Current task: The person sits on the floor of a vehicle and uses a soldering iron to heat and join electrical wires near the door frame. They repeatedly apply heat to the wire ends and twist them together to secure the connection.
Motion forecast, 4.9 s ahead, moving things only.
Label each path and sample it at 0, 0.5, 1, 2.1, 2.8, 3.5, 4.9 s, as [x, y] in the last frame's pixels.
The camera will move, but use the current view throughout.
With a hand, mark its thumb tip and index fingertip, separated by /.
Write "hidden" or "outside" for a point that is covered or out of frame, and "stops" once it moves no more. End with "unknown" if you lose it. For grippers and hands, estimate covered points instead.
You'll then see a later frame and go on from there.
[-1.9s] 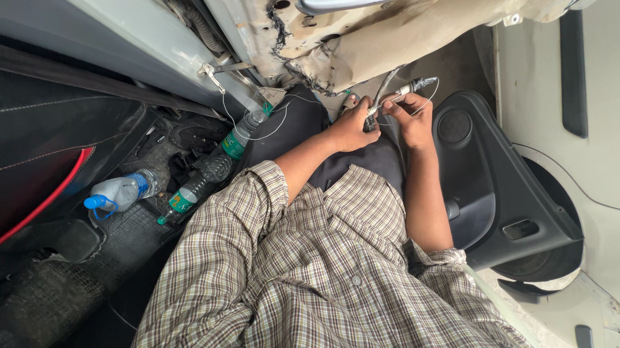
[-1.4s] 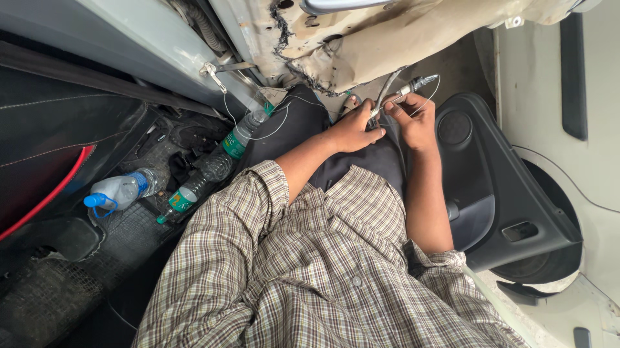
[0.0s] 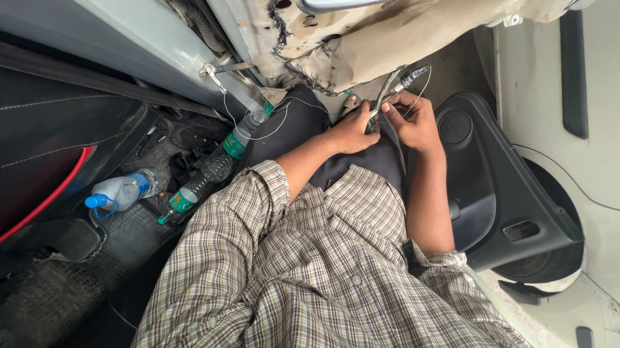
test light probe with thin white lead: [407, 79] [412, 81] [408, 82] [407, 78] [415, 84] [423, 85] [414, 87]
left hand: [379, 135]/[371, 109] [380, 135]/[371, 113] [379, 135]/[369, 112] [380, 137]/[369, 110] [382, 127]/[370, 106] [383, 126]/[371, 101] [369, 124]/[378, 110]
right hand: [383, 107]/[383, 106] [386, 105]/[385, 105] [384, 106]/[383, 105] [384, 108]/[386, 109] [386, 103]/[386, 101] [396, 100]/[393, 99] [404, 96]/[426, 91]

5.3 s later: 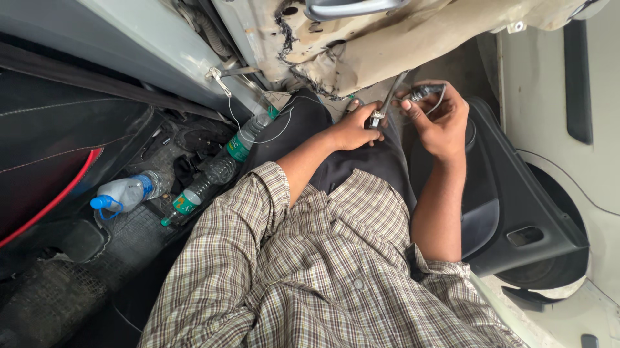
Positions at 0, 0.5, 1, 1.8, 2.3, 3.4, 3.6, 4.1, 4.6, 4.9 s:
test light probe with thin white lead: [418, 94] [418, 93] [419, 92] [416, 92] [419, 94] [418, 93] [418, 93] [419, 92] [419, 94] [430, 92]
left hand: [379, 135]/[389, 109] [378, 134]/[387, 109] [377, 137]/[383, 121] [385, 137]/[381, 113] [378, 140]/[380, 125] [377, 141]/[379, 123] [385, 143]/[383, 114] [383, 137]/[382, 123] [383, 140]/[385, 114] [381, 140]/[381, 122]

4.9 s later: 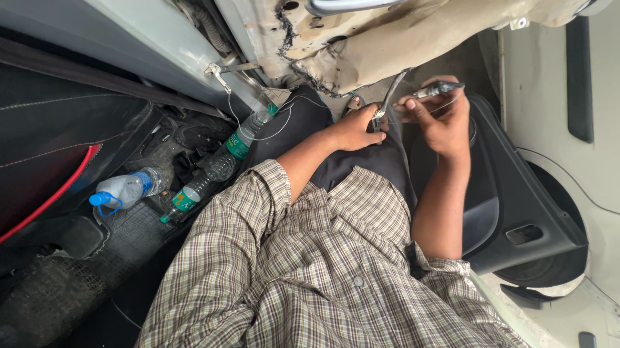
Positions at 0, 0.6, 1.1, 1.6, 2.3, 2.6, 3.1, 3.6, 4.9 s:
test light probe with thin white lead: [432, 90] [419, 93] [414, 93] stops
right hand: [411, 102]/[426, 87] [399, 106]/[413, 91] [396, 107]/[407, 91] [393, 108]/[403, 93] [392, 107]/[404, 92] [396, 107]/[409, 92] [391, 105]/[403, 91] stops

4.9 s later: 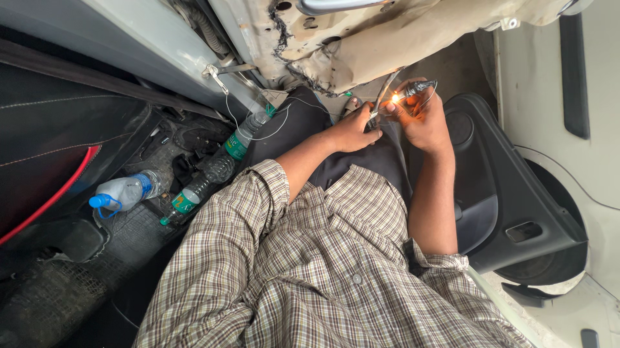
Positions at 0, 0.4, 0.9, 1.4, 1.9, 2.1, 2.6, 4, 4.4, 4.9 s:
left hand: [381, 134]/[376, 114] [381, 133]/[374, 116] [381, 132]/[372, 114] [382, 135]/[368, 104] [380, 132]/[367, 110] [380, 132]/[369, 113] [380, 132]/[363, 106] [379, 137]/[371, 112] stops
right hand: [387, 105]/[400, 91] [391, 102]/[402, 89] [388, 104]/[401, 90] [380, 107]/[392, 93] [378, 108]/[384, 104] [378, 107]/[384, 103] [378, 108]/[380, 104] [380, 110]/[382, 107] [384, 108]/[386, 104] [378, 110]/[385, 109]

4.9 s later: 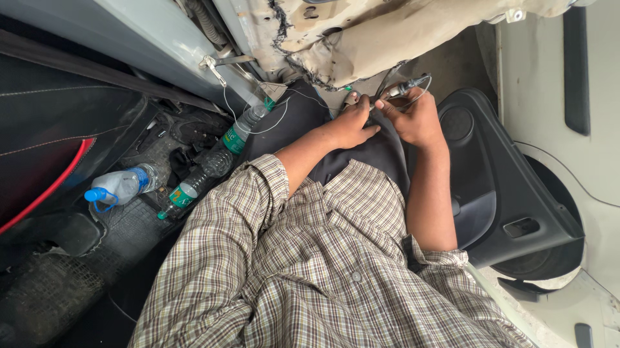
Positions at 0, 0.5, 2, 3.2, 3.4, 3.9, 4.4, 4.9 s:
test light probe with thin white lead: [402, 88] [405, 87] [449, 90] [445, 83] [458, 81] [438, 88] [423, 95] [391, 105]
white wiring connector on grey cable: [370, 109] [372, 111] [372, 93] [382, 104] [371, 102] [356, 91] [353, 101] [353, 101]
left hand: [378, 130]/[368, 105] [382, 131]/[368, 103] [388, 97]/[374, 84] [399, 113]/[385, 89] [386, 114]/[367, 83] [349, 76]/[362, 83] [355, 78]/[357, 91] [350, 77]/[356, 103]
right hand: [379, 104]/[385, 102] [379, 104]/[385, 102] [417, 77]/[422, 77] [412, 77]/[415, 78] [426, 71]/[429, 73] [403, 86]/[407, 84] [389, 97]/[391, 93] [363, 108]/[368, 99]

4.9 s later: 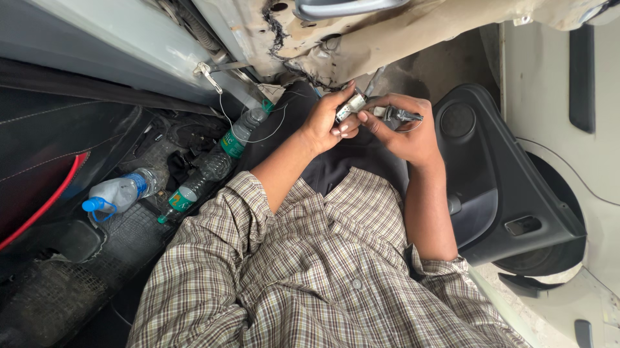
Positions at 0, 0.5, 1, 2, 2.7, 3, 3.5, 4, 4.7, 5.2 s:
test light probe with thin white lead: [390, 113] [390, 113] [388, 112] [391, 113] [395, 114] [397, 113] [393, 112] [382, 114] [388, 110] [374, 112]
white wiring connector on grey cable: [352, 106] [351, 107] [351, 108] [352, 108] [355, 109] [355, 110] [354, 106] [347, 109] [343, 94] [340, 97]
left hand: [348, 83]/[354, 109] [350, 83]/[354, 110] [350, 84]/[355, 110] [350, 85]/[357, 110] [365, 106]/[369, 103] [363, 101]/[370, 103] [357, 94]/[358, 99] [305, 80]/[339, 101] [313, 74]/[333, 98] [300, 76]/[329, 105]
right hand: [362, 116]/[367, 107] [360, 116]/[366, 106] [363, 116]/[368, 109] [363, 118]/[368, 109] [365, 119]/[372, 113] [364, 120]/[372, 113] [362, 117]/[368, 111] [353, 118]/[358, 111] [354, 111]/[359, 101] [342, 111]/[348, 101]

